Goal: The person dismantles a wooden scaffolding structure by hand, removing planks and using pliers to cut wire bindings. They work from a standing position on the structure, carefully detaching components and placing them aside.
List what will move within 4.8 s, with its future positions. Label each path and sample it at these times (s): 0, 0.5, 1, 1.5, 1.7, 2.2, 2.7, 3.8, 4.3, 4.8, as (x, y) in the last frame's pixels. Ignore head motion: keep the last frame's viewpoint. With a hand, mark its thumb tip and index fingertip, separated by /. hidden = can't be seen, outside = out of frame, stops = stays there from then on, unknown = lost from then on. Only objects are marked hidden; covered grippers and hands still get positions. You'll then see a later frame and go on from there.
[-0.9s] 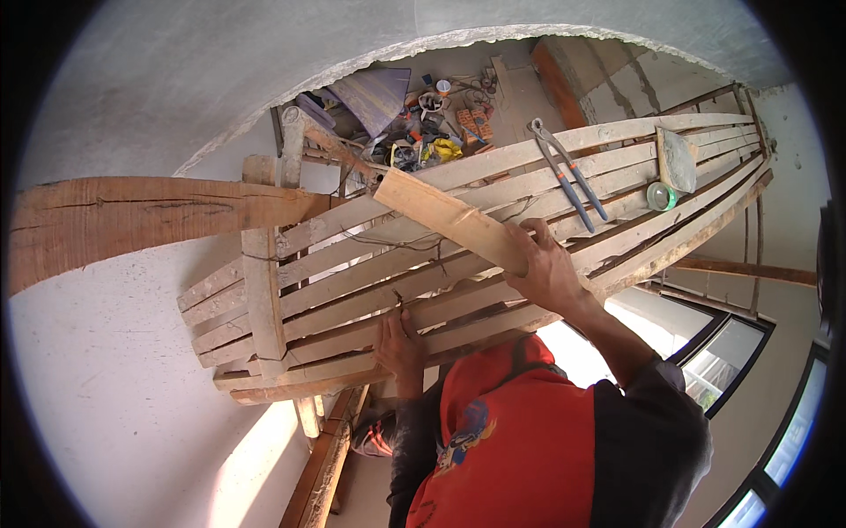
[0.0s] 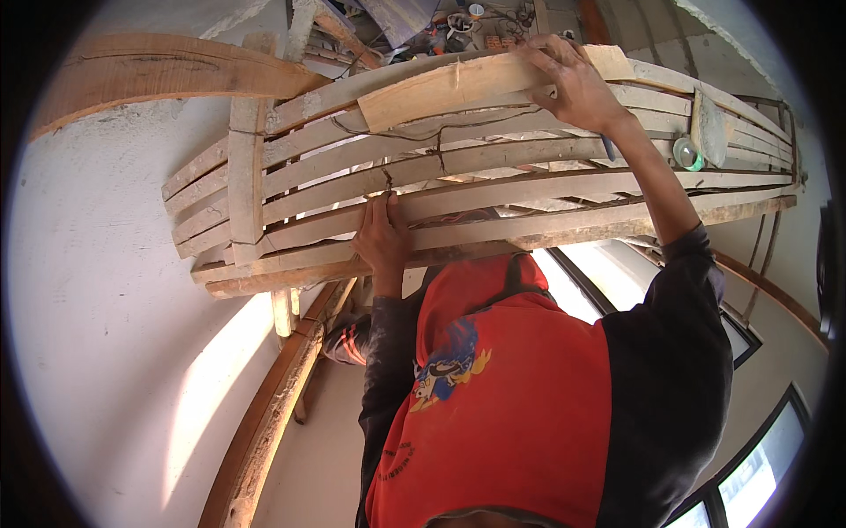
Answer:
short wide pale wooden board: (482, 82) (501, 83) stops
left hand: (393, 197)/(390, 201) (388, 199)/(383, 201) (378, 202)/(371, 203) (375, 207)/(366, 208) (378, 205)/(369, 204) (361, 196)/(354, 196) (356, 203)/(348, 211) (362, 191)/(355, 208) (349, 195)/(345, 211) (344, 191)/(341, 193)
right hand: (539, 87)/(521, 45) (671, 236)/(667, 245) (649, 221)/(638, 218) (657, 232)/(645, 240) (661, 229)/(650, 236) (658, 213)/(660, 233) (659, 225)/(657, 246) (664, 223)/(662, 234) (660, 221)/(659, 238) (657, 215)/(657, 233)

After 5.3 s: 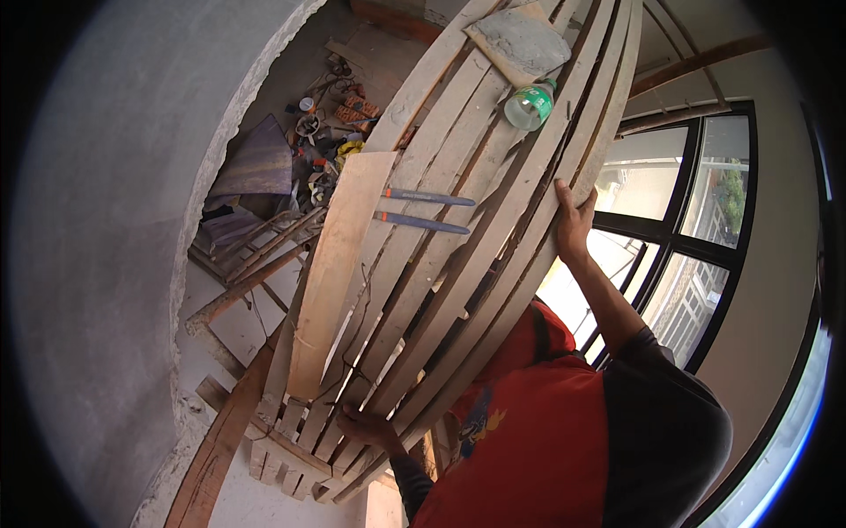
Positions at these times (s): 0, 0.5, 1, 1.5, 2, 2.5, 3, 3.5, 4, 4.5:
bunch of long narrow wooden planks: (489, 301) (489, 301) (489, 301) (489, 301) (489, 301) (424, 378) (419, 353) (419, 342) (427, 342) (430, 348)
left hand: (344, 407)/(348, 408) (360, 400)/(361, 402) (361, 391)/(362, 392) (352, 409)/(348, 412) outside (383, 463)/(383, 439) (375, 445)/(373, 430) (372, 447)/(369, 433) (376, 447)/(373, 432) (380, 447)/(378, 433)
right hand: (561, 183)/(580, 180) (575, 178)/(582, 171) (573, 157)/(577, 152) (564, 150)/(561, 130) (562, 128)/(569, 110) (463, 167)/(466, 121) (416, 381)/(389, 380) (406, 373)/(390, 355) stops

